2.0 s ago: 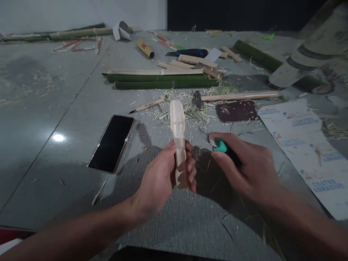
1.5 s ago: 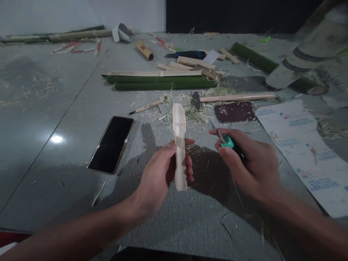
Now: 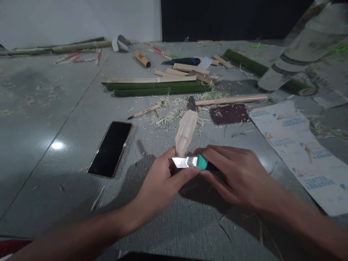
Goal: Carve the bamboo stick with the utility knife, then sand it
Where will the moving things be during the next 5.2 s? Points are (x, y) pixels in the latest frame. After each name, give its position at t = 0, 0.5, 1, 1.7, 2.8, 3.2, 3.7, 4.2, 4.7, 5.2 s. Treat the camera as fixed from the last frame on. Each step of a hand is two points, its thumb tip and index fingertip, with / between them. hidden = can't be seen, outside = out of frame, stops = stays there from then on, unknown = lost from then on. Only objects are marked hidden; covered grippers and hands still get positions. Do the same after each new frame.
pale carved bamboo stick: (182, 145) (180, 147) (180, 147) (179, 147) (179, 145) (179, 144) (179, 144) (179, 146) (176, 147) (174, 146)
green and black utility knife: (203, 162) (201, 162) (203, 161) (207, 156) (202, 159) (202, 161) (204, 165) (203, 164) (201, 165) (200, 166)
left hand: (201, 164)/(193, 163) (198, 161)/(185, 171) (199, 164)/(185, 173) (197, 165)/(182, 171) (196, 163)/(189, 163) (196, 161)/(188, 165) (200, 167)/(198, 155) (200, 166)/(190, 171) (195, 165)/(186, 169) (196, 166)/(186, 168)
right hand: (199, 171)/(201, 166) (198, 168)/(202, 165) (199, 167)/(199, 158) (208, 160)/(199, 157) (202, 164)/(196, 155) (200, 165)/(196, 157) (198, 172)/(200, 162) (199, 172)/(200, 165) (195, 172)/(199, 166) (196, 172)/(199, 166)

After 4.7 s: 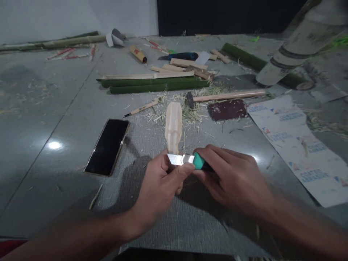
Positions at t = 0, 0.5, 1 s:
pale carved bamboo stick: (173, 144) (172, 143) (180, 153)
left hand: (193, 162)/(184, 166) (194, 161)/(184, 164) (201, 165)/(187, 177)
right hand: (193, 168)/(197, 162) (194, 168)/(197, 162) (200, 160)/(202, 155)

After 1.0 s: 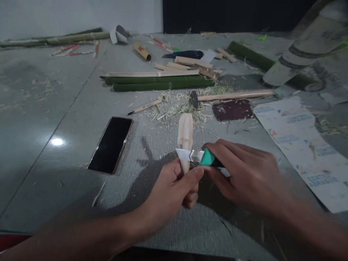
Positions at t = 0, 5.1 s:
pale carved bamboo stick: (185, 153) (194, 169)
green and black utility knife: (208, 157) (270, 129)
left hand: (207, 166)/(191, 178) (179, 137)/(185, 136)
right hand: (205, 161)/(207, 156) (291, 108)/(247, 131)

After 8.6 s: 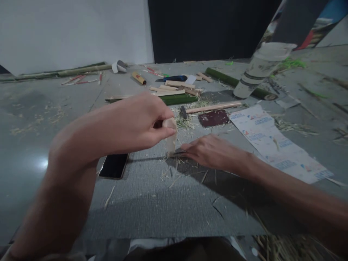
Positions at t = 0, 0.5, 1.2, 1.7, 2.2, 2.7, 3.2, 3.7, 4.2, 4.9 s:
pale carved bamboo stick: (170, 139) (168, 136) (170, 138) (168, 140) (149, 139) (170, 156) (175, 154) (167, 152) (157, 150) (128, 146)
green and black utility knife: (183, 152) (184, 151) (185, 147) (180, 154) (184, 159) (205, 160) (207, 159) (200, 132) (187, 113) (184, 177)
left hand: (175, 130)/(150, 137) (172, 128)/(150, 134) (176, 130)/(156, 141) (174, 133)/(157, 143) (147, 118)/(146, 126) (160, 137)/(159, 143) (190, 158)/(186, 157) (172, 142)/(178, 143) (163, 138)/(169, 141) (139, 130)/(147, 134)
right hand: (184, 152)/(189, 156) (185, 152)/(188, 153) (182, 150)/(187, 151) (180, 155)/(184, 156) (183, 161)/(186, 158) (186, 170)/(193, 166) (187, 167)/(189, 159) (193, 132)/(195, 124) (185, 126)/(184, 116) (192, 190)/(184, 186)

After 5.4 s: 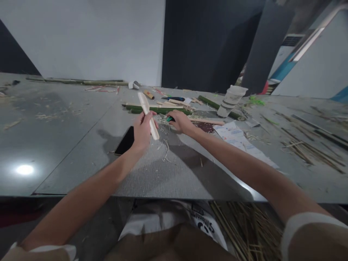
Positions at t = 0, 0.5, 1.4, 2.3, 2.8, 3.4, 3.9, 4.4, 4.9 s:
pale carved bamboo stick: (149, 117) (141, 110) (173, 139) (180, 130) (166, 134) (174, 137) stops
green and black utility knife: (170, 119) (156, 148) (197, 126) (208, 126) (193, 142) (181, 143) (179, 143) stops
left hand: (152, 111)/(156, 115) (144, 103)/(149, 109) (175, 136)/(183, 134) (175, 130)/(172, 128) (166, 118)/(168, 123) (181, 131)/(174, 136) (180, 130)/(178, 136) (180, 131)/(177, 137) (180, 130)/(174, 137)
right hand: (165, 123)/(165, 117) (153, 153)/(153, 147) (188, 128)/(190, 124) (200, 122)/(201, 128) (185, 145)/(186, 144) (178, 144)/(181, 147) (177, 145)/(180, 147) (176, 148)/(181, 150) (177, 145)/(178, 147)

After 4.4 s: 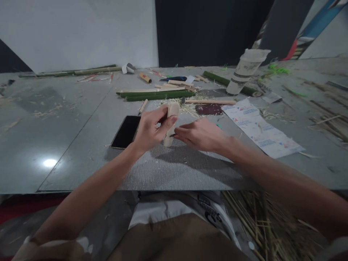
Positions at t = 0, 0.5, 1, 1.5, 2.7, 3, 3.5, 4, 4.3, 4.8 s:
pale carved bamboo stick: (170, 125) (169, 125) (169, 126) (169, 127) (164, 130) (162, 130) stops
green and black utility knife: (177, 134) (177, 132) (176, 133) (176, 135) (176, 123) (173, 123) (170, 125) (170, 128) (171, 130) (173, 125)
left hand: (177, 117)/(174, 124) (177, 115)/(172, 124) (173, 116)/(172, 126) (177, 119)/(171, 129) (167, 116)/(178, 107) (164, 115)/(174, 107) (163, 113)/(172, 109) (163, 114)/(171, 108) (163, 116)/(172, 109) (167, 117)/(176, 112)
right hand: (176, 137)/(182, 139) (176, 134)/(179, 135) (175, 135)/(181, 138) (174, 139)/(182, 140) (173, 125)/(182, 127) (170, 126)/(181, 129) (169, 129)/(179, 132) (169, 131)/(179, 134) (168, 134)/(178, 136) (171, 129)/(179, 132)

